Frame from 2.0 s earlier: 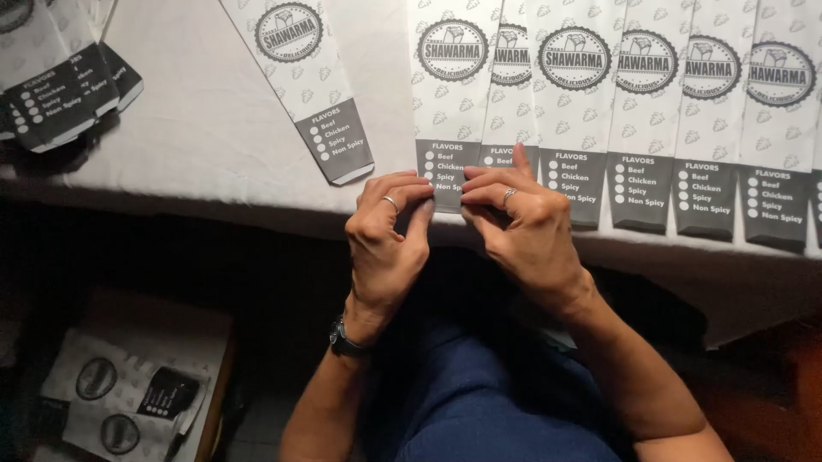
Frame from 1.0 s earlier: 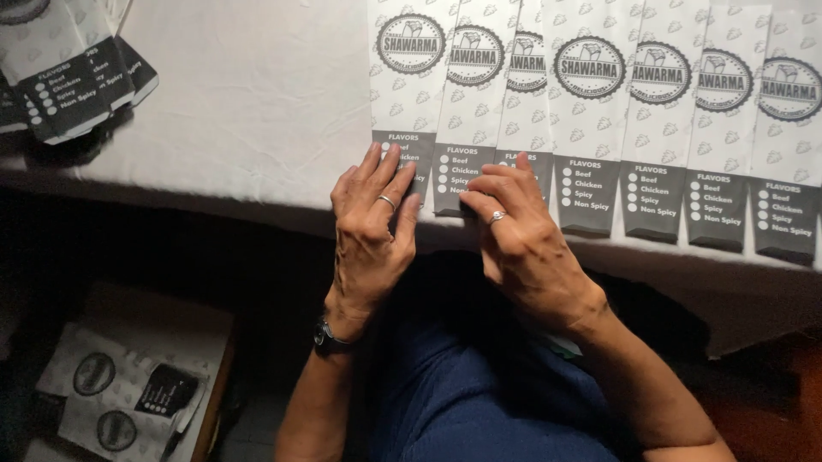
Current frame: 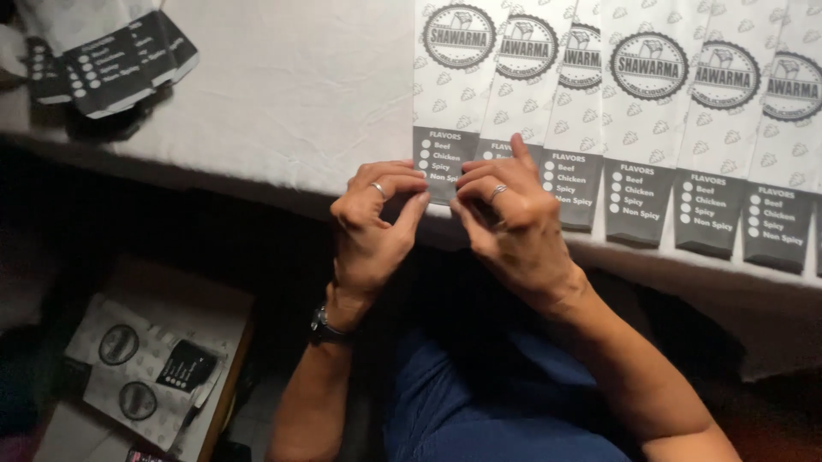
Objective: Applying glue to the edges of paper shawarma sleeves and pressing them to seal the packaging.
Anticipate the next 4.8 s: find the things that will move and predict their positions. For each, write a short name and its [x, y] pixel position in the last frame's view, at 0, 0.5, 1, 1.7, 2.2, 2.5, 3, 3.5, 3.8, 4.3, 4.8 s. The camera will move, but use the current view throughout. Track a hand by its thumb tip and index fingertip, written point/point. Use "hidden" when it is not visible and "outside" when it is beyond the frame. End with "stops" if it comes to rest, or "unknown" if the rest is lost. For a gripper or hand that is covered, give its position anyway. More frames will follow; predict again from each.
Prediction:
white and gray shawarma paper sleeve: hidden hidden [98, 14] [374, 52] [385, 52] [381, 53] [399, 58] [390, 62] [392, 64] stops
white and gray shawarma paper sleeve: hidden hidden hidden [328, 49] [313, 30] [253, 47] [253, 47] [253, 47] [253, 47] [252, 51] [287, 65]
white and gray shawarma paper sleeve: hidden hidden hidden [289, 49] [278, 30] [230, 28] [230, 28] [230, 28] [230, 28] [230, 28] [250, 59]
left hand: [429, 191]/[424, 186] [362, 158]/[381, 143] [154, 82]/[132, 48] [407, 138]/[367, 101] [398, 134]/[394, 98] [397, 150]/[384, 103] [399, 192]/[385, 167] [371, 196]/[369, 188] [364, 180]/[366, 175] [268, 115]/[221, 66] [292, 111]/[290, 95]
right hand: [450, 197]/[462, 201] [451, 200]/[455, 201] [458, 197]/[457, 205] [466, 194]/[454, 190] [461, 194]/[449, 186] [460, 194]/[449, 187] [449, 192]/[441, 188] [382, 194]/[390, 192] [394, 188]/[399, 193] [399, 196]/[390, 191] [400, 193]/[377, 182]

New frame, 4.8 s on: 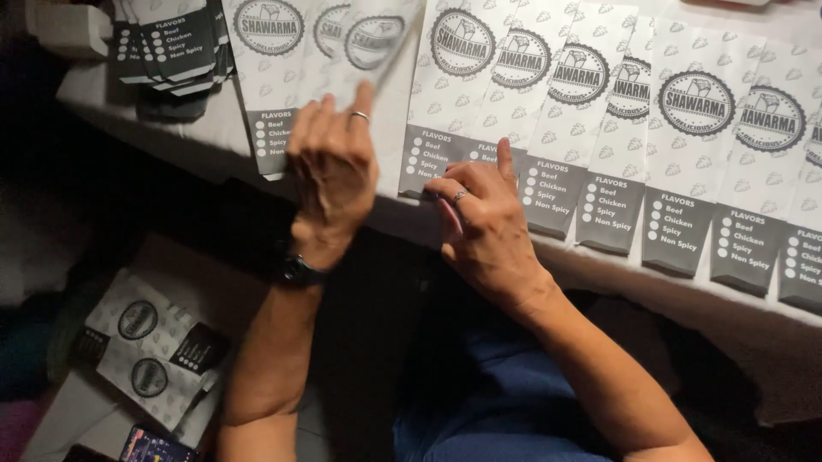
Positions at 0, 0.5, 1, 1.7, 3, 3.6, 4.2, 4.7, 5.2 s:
white and gray shawarma paper sleeve: [360, 71] [392, 71] [385, 69] [396, 72] stops
left hand: [352, 114]/[361, 99] [390, 143]/[397, 104] [328, 133]/[338, 95] [369, 155]/[367, 137] [359, 192]/[356, 180] [357, 179]/[350, 180] [356, 173]/[352, 176] [337, 172]/[328, 161] [324, 183]/[310, 163]
right hand: [445, 201]/[427, 189] [468, 206]/[427, 182] [462, 208]/[430, 183] [459, 209]/[430, 179] [382, 182]/[385, 191] [383, 179]/[387, 190] [385, 180]/[389, 186] [391, 182]/[388, 186] [333, 183]/[326, 175]

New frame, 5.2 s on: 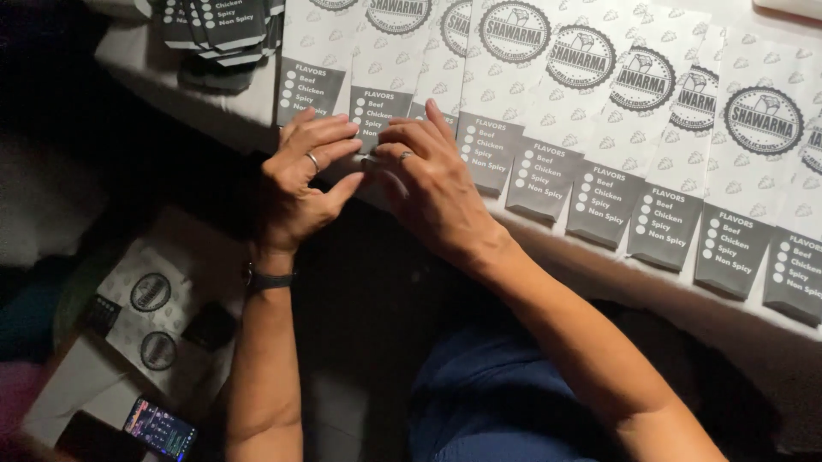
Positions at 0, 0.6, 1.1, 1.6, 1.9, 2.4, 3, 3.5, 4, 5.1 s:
white and gray shawarma paper sleeve: [322, 26] [322, 26] [322, 26] [322, 26] [322, 26] [330, 27] [333, 33] [338, 24] [343, 2] [343, 2]
left hand: [372, 169]/[362, 147] [356, 150]/[355, 148] [343, 141]/[343, 147] [329, 134]/[350, 130] [294, 144]/[290, 128] [293, 125]/[295, 115] [284, 113]/[289, 106] [293, 108]/[293, 89] [386, 154]/[397, 127] [543, 131]/[559, 116]
right hand: [381, 169]/[375, 160] [373, 157]/[375, 163] [384, 148]/[384, 155] [392, 147]/[385, 164] [379, 152]/[375, 146] [299, 138]/[289, 123] [330, 122]/[317, 128] [323, 122]/[314, 121] [465, 186]/[466, 159] outside

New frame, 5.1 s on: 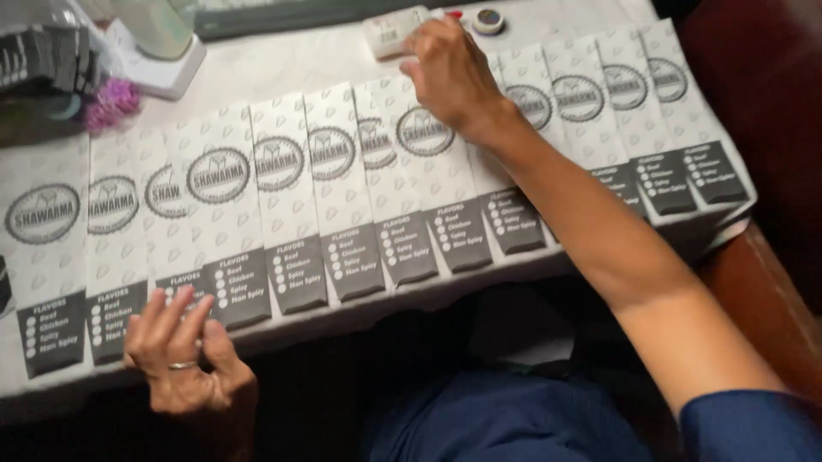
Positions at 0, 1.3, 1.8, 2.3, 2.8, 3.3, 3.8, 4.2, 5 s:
white glue bottle with red label and nozzle: [401, 32] [814, 180] [755, 189] [735, 195] [746, 194] [749, 198] [760, 197] [714, 205] [747, 195]
left hand: [203, 318]/[208, 300] [683, 221]/[652, 205] [696, 226]/[662, 207] [669, 229]/[650, 209] [645, 234]/[644, 209] [654, 232]/[647, 206] [646, 218]/[644, 209] [638, 209]/[647, 206] [626, 205]/[638, 206]
right hand: [401, 67]/[408, 42] [785, 197]/[806, 191] [733, 202]/[755, 202] [722, 209]/[733, 200] [723, 204]/[747, 205] [729, 206]/[748, 213] [750, 209]/[796, 234] [705, 217]/[731, 229] [737, 206]/[764, 229]

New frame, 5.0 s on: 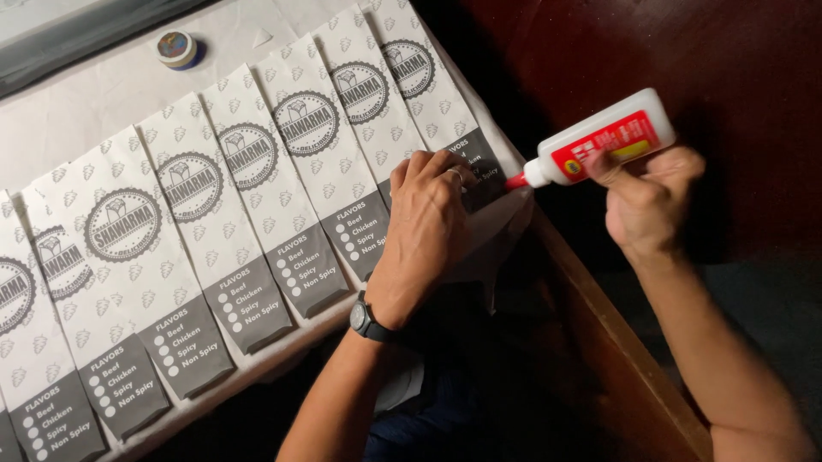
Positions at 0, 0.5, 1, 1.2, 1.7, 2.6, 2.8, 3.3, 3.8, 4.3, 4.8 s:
white glue bottle with red label and nozzle: [601, 140] [562, 160] [501, 194] [543, 173] [535, 178] [556, 171] [527, 176] [555, 161] [465, 204] [484, 197] [447, 216]
left hand: [452, 189]/[471, 184] [430, 238]/[430, 219] [427, 247]/[428, 217] [430, 253]/[427, 214] [436, 236]/[428, 216] [401, 215]/[426, 215] [409, 218]/[428, 217] [390, 244]/[426, 217] [378, 277]/[370, 248] [374, 272]/[368, 250] [341, 252]/[371, 247]
right hand: [590, 157]/[623, 180] [552, 183]/[572, 179] [486, 213]/[518, 208] [536, 199]/[601, 159] [526, 201]/[552, 199] [546, 190]/[563, 187] [515, 196]/[535, 190] [547, 185]/[569, 191] [451, 228]/[477, 213] [470, 222]/[503, 209] [435, 239]/[464, 220]

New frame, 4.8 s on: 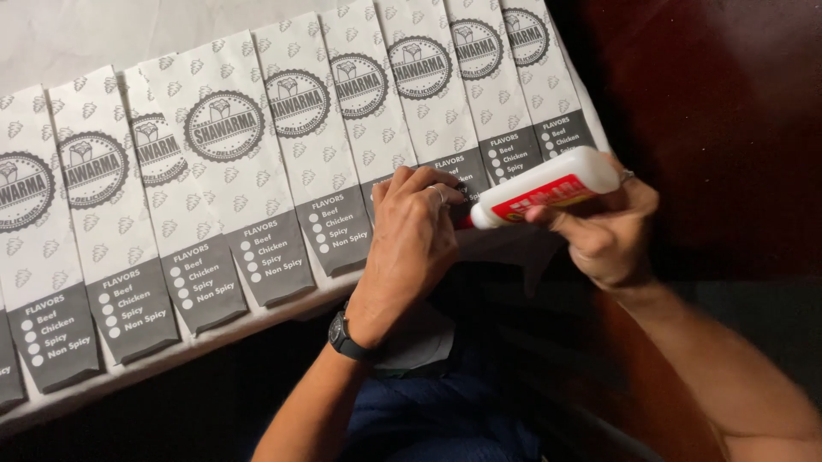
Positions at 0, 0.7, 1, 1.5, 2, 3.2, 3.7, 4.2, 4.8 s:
white glue bottle with red label and nozzle: [546, 189] [539, 188] [614, 165] [526, 167] [498, 209] [537, 206] [456, 219] [460, 214] [446, 222]
left hand: [439, 203]/[464, 205] [433, 209]/[461, 206] [417, 192]/[429, 196] [404, 252]/[401, 235] [408, 265]/[399, 238] [361, 251]/[400, 228] [344, 281]/[338, 259] [338, 276]/[330, 261] [315, 255]/[335, 261]
right hand: [530, 209]/[561, 196] [524, 205]/[546, 184] [606, 180]/[640, 192] [524, 188]/[556, 193] [475, 227]/[514, 192] [522, 217]/[547, 190] [443, 234]/[476, 225] [454, 244]/[483, 219] [436, 251]/[463, 224]

